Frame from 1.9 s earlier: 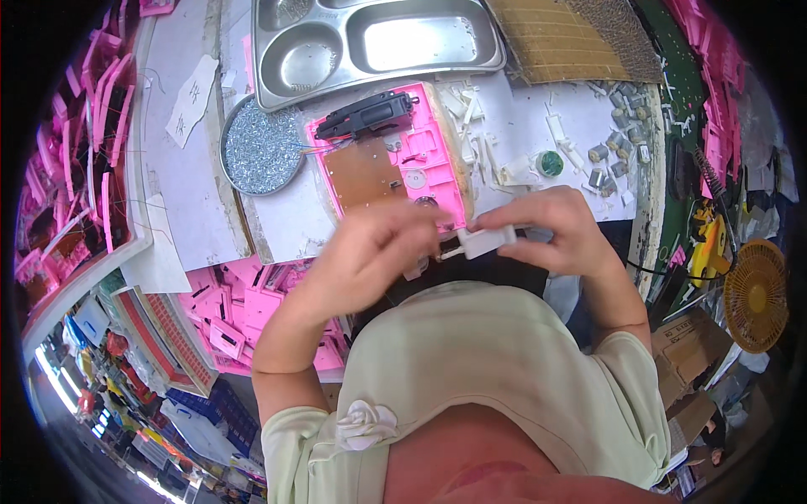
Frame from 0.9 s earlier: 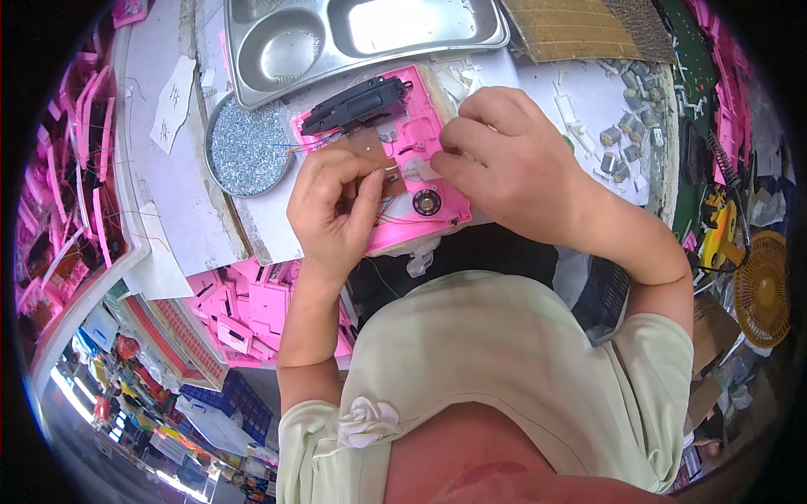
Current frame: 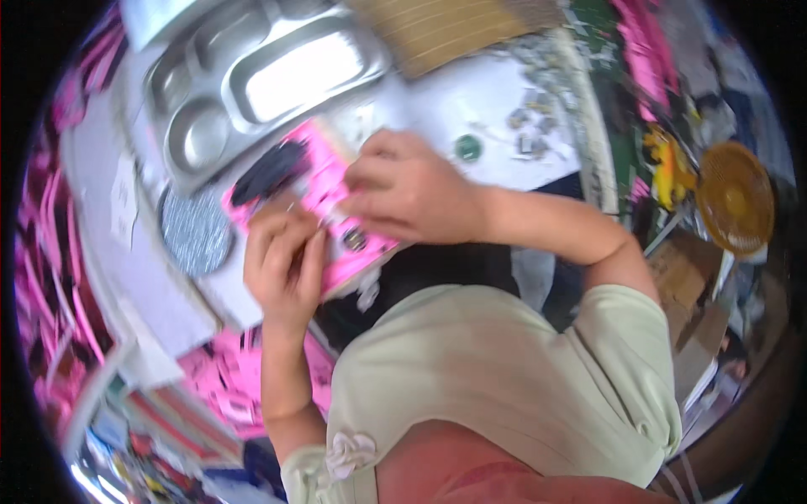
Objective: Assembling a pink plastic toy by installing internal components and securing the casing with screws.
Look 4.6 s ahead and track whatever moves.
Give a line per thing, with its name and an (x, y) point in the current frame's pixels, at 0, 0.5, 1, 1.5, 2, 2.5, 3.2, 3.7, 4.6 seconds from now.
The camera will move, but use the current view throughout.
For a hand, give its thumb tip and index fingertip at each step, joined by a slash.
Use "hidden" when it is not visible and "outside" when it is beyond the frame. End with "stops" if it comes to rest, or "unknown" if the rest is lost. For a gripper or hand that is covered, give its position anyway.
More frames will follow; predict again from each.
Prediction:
small gray solenoid: hidden (540, 78) (471, 188) (538, 149) (544, 146) (488, 138) (402, 225) (383, 239) (368, 267)
left hand: (317, 231)/(308, 227) (352, 233)/(341, 209) (469, 194)/(450, 187) outside outside outside (385, 255)/(371, 239) (378, 263)/(354, 246) (356, 264)/(343, 264)
right hand: (366, 221)/(349, 206) (519, 79)/(532, 73) (482, 205)/(491, 187) (537, 173)/(516, 123) (539, 171)/(526, 124) (494, 155)/(482, 127) (415, 248)/(383, 203) (395, 259)/(363, 207) (393, 268)/(367, 261)

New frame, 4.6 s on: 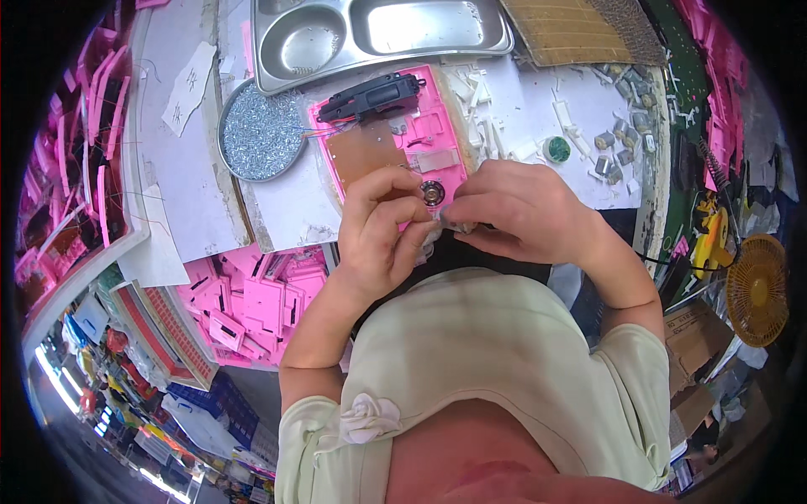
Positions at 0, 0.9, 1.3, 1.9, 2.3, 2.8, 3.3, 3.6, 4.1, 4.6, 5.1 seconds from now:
small gray solenoid: (446, 220) (436, 134) (430, 125) stops
left hand: (429, 216)/(420, 210) (411, 193)/(410, 177) (417, 194)/(418, 178) (359, 188)/(358, 162) (393, 196)/(409, 182) (401, 216)/(408, 201) (271, 109)/(252, 80) (309, 140)/(302, 117) (335, 156)/(333, 148) (356, 164)/(347, 146) (381, 140)/(376, 131)
right hand: (466, 231)/(454, 212) (452, 144)/(442, 117) (449, 131)/(438, 111) (497, 152)/(504, 115) (659, 286)/(682, 287) (655, 276)/(679, 279) (679, 285)/(699, 291) (709, 251)/(714, 240) (369, 142)/(359, 128) (408, 151)/(397, 139) (411, 147)/(400, 134)

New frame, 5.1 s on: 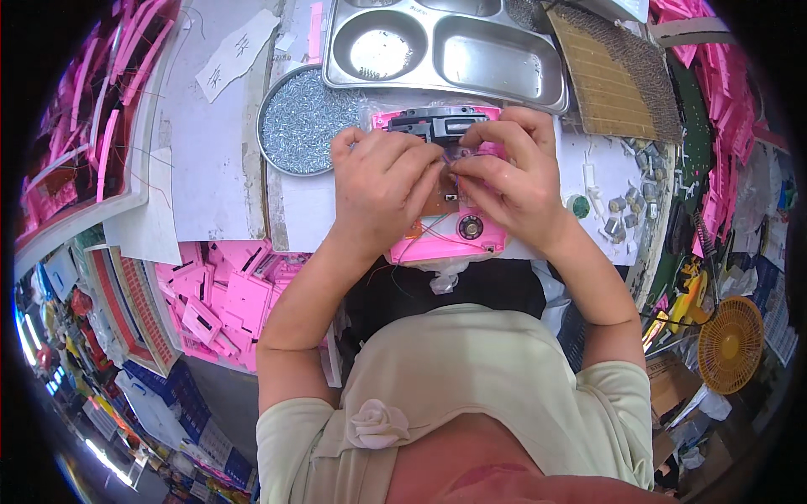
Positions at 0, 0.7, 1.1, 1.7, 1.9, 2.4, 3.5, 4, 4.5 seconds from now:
black soldering iron: (704, 239) (704, 239) (704, 239) (704, 239) (704, 239) hidden (580, 237) (577, 239) (572, 242)
left hand: (434, 165)/(434, 156) (421, 177)/(422, 171) (425, 162)/(426, 150) (449, 165)/(448, 156) (436, 164)/(439, 159) (451, 174)/(450, 171) (460, 180)/(464, 173) stops
right hand: (463, 179)/(462, 166) (445, 154)/(449, 142) (443, 209)/(448, 200) (625, 235)/(627, 228) (668, 266)/(669, 256) (710, 338)/(709, 329) (542, 234)/(559, 211) (537, 235)/(556, 213) (536, 236)/(552, 221)

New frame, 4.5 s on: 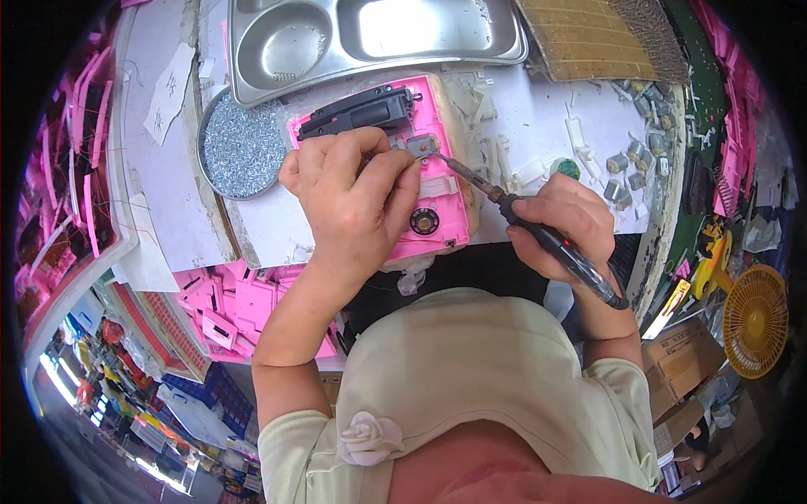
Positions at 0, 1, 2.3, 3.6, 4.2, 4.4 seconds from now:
black soldering iron: (542, 232) (557, 229) (549, 213) (558, 200) (538, 177) (464, 141)
left hand: (410, 170)/(407, 163) (407, 166)/(406, 159) (413, 155)/(413, 143) (323, 185)/(313, 171) (348, 147)/(336, 148) (371, 154)/(361, 142)
right hand: (508, 220)/(518, 204) (521, 220)/(539, 200) (508, 205)/(521, 181) (527, 195)/(545, 169) (496, 193)/(509, 136) (421, 168)/(410, 86)

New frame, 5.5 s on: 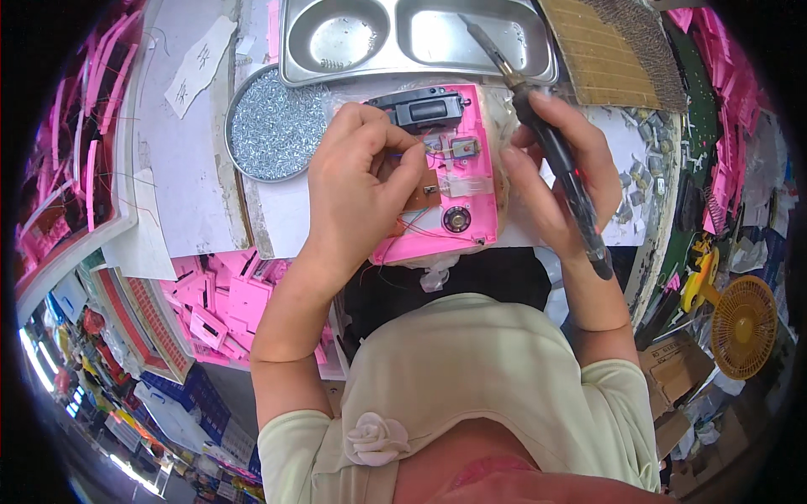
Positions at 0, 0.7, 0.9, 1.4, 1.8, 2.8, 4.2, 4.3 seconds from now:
black soldering iron: (547, 141) (533, 205) (532, 203) (528, 204) (533, 207) (530, 207) stops
right hand: (500, 153)/(527, 97) (501, 204)/(511, 172) (498, 203)/(504, 172) (493, 199)/(500, 169) (503, 202)/(506, 174) (499, 202)/(501, 174) (499, 195)/(495, 177) (499, 195)/(494, 176)

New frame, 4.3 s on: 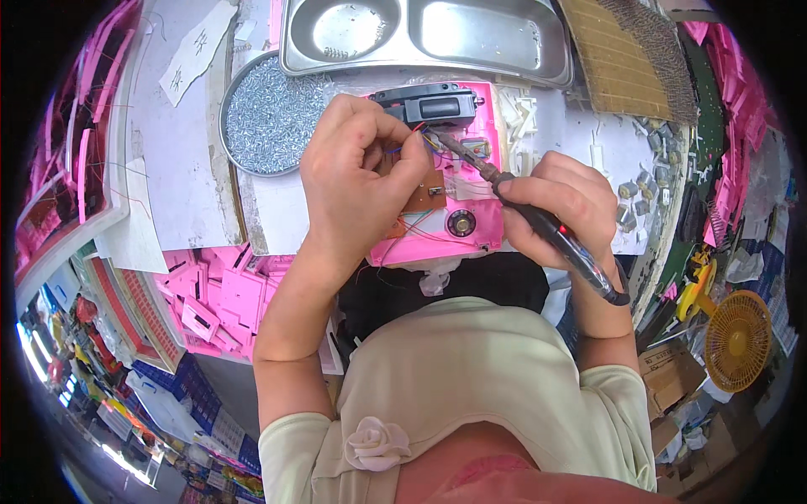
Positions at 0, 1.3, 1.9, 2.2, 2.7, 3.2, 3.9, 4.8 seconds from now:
black soldering iron: (535, 217) (566, 217) (586, 210) (593, 212) (602, 215) (611, 201) (604, 210) (612, 214)
left hand: (411, 138)/(401, 143) (402, 138)/(391, 130) (412, 129)/(425, 93) (413, 130)/(424, 99) (416, 141)/(431, 93) (287, 129)/(300, 116) (406, 128)/(412, 101) (403, 127)/(413, 99)
right hand: (507, 200)/(505, 183) (533, 207)/(548, 186) (559, 202)/(576, 178) (562, 199)/(585, 180) (570, 200)/(595, 180) (580, 193)/(607, 169) (579, 202)/(604, 181) (586, 205)/(612, 184)

